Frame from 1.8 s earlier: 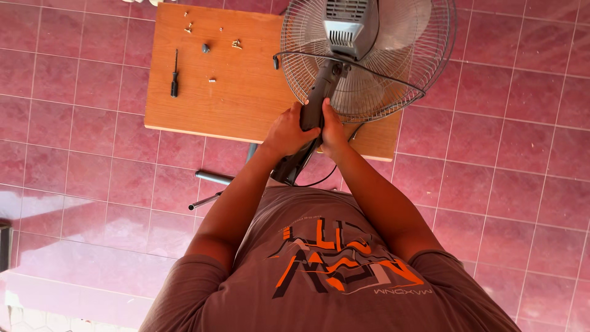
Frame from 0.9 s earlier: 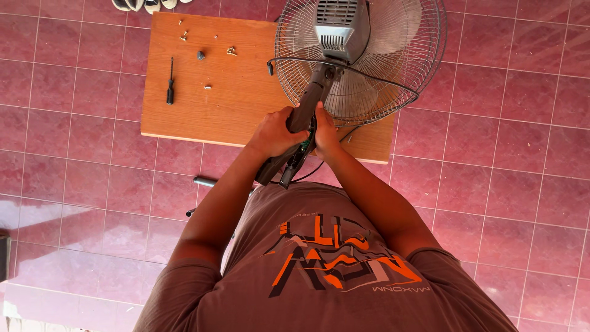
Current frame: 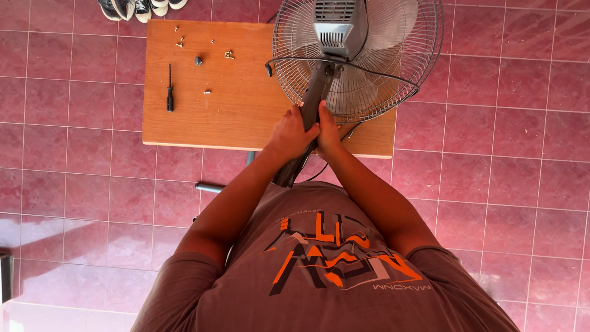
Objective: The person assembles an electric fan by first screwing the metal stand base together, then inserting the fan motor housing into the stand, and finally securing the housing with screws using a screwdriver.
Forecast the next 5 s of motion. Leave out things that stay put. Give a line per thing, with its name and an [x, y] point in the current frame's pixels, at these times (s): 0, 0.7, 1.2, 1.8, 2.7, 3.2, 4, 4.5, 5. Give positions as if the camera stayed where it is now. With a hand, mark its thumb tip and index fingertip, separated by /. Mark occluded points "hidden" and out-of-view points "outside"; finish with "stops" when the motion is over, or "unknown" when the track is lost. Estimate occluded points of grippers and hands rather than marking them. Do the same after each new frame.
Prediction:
long dark plastic fan column cover: [306, 120] [304, 122] [303, 123] [285, 124] [284, 124] [285, 124] [290, 127] [299, 122] [301, 124]
left hand: [318, 126]/[299, 107] [317, 134]/[298, 113] [313, 144]/[293, 121] [294, 130]/[294, 120] [278, 120]/[292, 125] [291, 134]/[294, 122] [293, 148]/[289, 112] [302, 147]/[288, 113] [307, 144]/[288, 113]

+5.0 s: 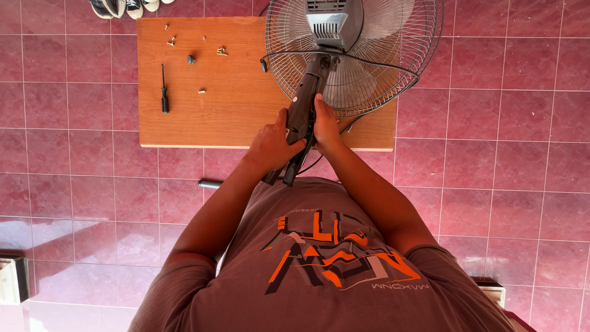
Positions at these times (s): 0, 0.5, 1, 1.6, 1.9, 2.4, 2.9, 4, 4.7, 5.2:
grey electric fan with wire cage: [338, 48] [338, 45] [337, 45] [338, 46] [339, 49] [344, 56] [341, 43] [347, 43] [349, 40] [346, 38]
long dark plastic fan column cover: [297, 122] [297, 121] [297, 120] [301, 123] [306, 126] [333, 134] [345, 111] [362, 157] [375, 156] [381, 150]
left hand: [304, 142]/[284, 111] [306, 139]/[285, 107] [308, 137]/[286, 110] [311, 139]/[291, 113] [317, 142]/[296, 118] [328, 133]/[320, 121] [339, 75]/[353, 87] [353, 83]/[365, 86] stops
right hand: [320, 93]/[302, 99] [319, 91]/[300, 94] [318, 92]/[300, 97] [313, 94]/[302, 100] [311, 100]/[307, 100] [323, 122]/[330, 114] [333, 125]/[362, 101] [353, 119]/[369, 107] [360, 119]/[372, 105] [358, 112]/[374, 92]

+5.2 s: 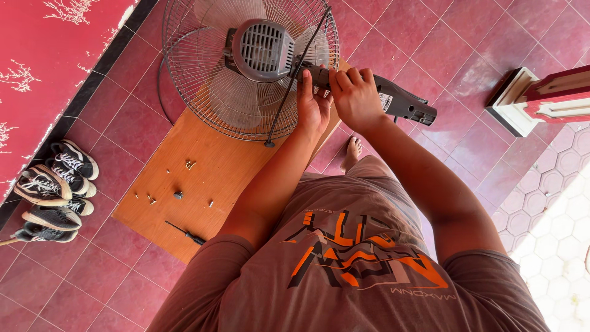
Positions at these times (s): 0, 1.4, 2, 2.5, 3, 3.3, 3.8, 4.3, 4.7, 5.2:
long dark plastic fan column cover: [380, 95] [365, 91] [365, 92] [364, 92] [374, 74] [376, 72] [375, 71] [375, 72] [373, 78] [372, 96]
left hand: [304, 75]/[310, 67] [325, 78]/[322, 69] [342, 83]/[335, 75] [351, 85]/[349, 86] [356, 67]/[352, 69] [355, 65]/[349, 68] [355, 63]/[349, 66] [358, 65]/[351, 66] [356, 74]/[353, 69] [362, 90]/[359, 88]
right hand: [338, 92]/[334, 67] [372, 109]/[391, 87] [375, 100]/[383, 71] [380, 101]/[379, 67] [407, 111]/[427, 100] [401, 96]/[400, 95] [406, 89]/[407, 91] [411, 95]/[432, 77] [401, 85]/[404, 66] [378, 115]/[398, 87]

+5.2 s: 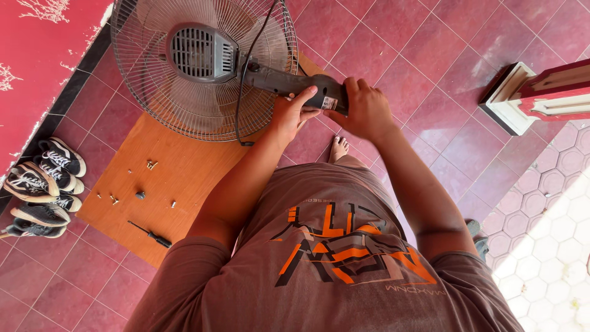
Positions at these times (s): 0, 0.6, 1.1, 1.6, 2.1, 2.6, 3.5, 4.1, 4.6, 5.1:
grey electric fan with wire cage: [215, 58] [212, 58] [212, 60] [212, 59] [214, 53] [212, 56] [218, 61] [204, 63] [198, 60] [201, 65]
long dark plastic fan column cover: [323, 95] [318, 94] [315, 94] [310, 97] [303, 92] [301, 92] [294, 116] [269, 139] [260, 142] [258, 148]
left hand: [312, 89]/[313, 86] [299, 80]/[303, 88] [300, 94]/[298, 91] [301, 93]/[303, 91] [303, 91]/[301, 93] [304, 91]/[303, 95] [257, 128]/[259, 126] [162, 182]/[156, 180] [164, 164]/[163, 160] [164, 162]/[160, 158]
right hand: [326, 114]/[346, 85] [326, 117]/[341, 90] [317, 116]/[334, 92] [309, 120]/[332, 94] [303, 116]/[316, 81] [302, 117]/[317, 85] [271, 122]/[284, 97] [242, 135]/[265, 119] [235, 139]/[257, 128] [230, 142]/[252, 130]

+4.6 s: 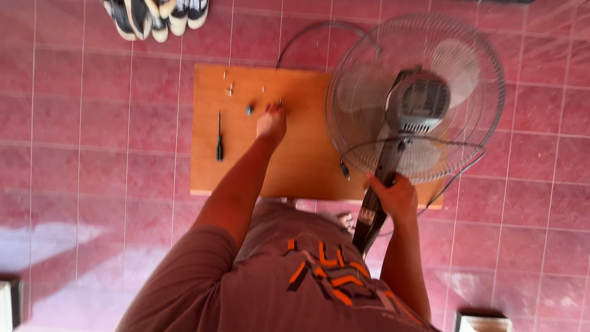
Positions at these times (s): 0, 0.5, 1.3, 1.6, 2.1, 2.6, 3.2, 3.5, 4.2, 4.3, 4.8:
grey electric fan with wire cage: [415, 115] [412, 119] [413, 121] [412, 128] [411, 131] [411, 132] [411, 124] stops
long dark plastic fan column cover: [376, 197] [369, 198] [370, 200] [373, 197] [372, 199] [371, 199] [371, 197] [369, 201] [361, 197] [361, 197] [366, 198]
small silver screw: hidden hidden hidden [362, 183] [379, 164] hidden hidden hidden hidden hidden hidden
left hand: [282, 116]/[285, 113] [283, 115]/[285, 110] [339, 177]/[338, 175] [359, 187]/[360, 182] [377, 161]/[378, 159] [376, 167]/[378, 158] [309, 135]/[310, 128] [276, 120]/[276, 110] [281, 117]/[280, 108] [284, 120]/[281, 116] [353, 181]/[354, 176]
right hand: [368, 178]/[381, 186] [363, 175]/[376, 182] [371, 187]/[375, 182] [377, 188]/[378, 175] [377, 188]/[376, 177] [376, 189]/[376, 177] [375, 188]/[376, 175] [373, 191]/[374, 180] [365, 185]/[367, 174] stops

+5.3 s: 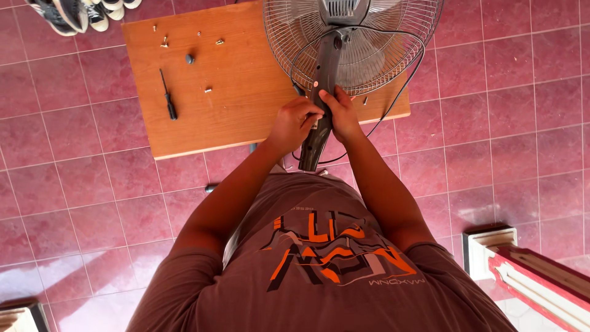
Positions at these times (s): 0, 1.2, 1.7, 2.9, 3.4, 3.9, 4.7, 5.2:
grey electric fan with wire cage: [346, 28] [347, 26] [346, 20] [349, 12] [346, 19] [342, 27] stops
black-handled screwdriver: [169, 98] [169, 98] [169, 98] [170, 84] [314, 101] [333, 99] [347, 90] [323, 82]
left hand: [317, 116]/[319, 113] [318, 127]/[323, 118] [313, 127]/[314, 111] [178, 91]/[174, 91] [306, 108]/[304, 104] [321, 104]/[316, 96] [320, 84]/[330, 83] [302, 81]/[307, 88]
right hand: [325, 93]/[320, 89] [323, 90]/[320, 87] [322, 90]/[319, 86] [314, 90]/[310, 86] [316, 94]/[318, 84] [344, 90]/[328, 96] [354, 77]/[343, 82] [323, 74]/[321, 76]

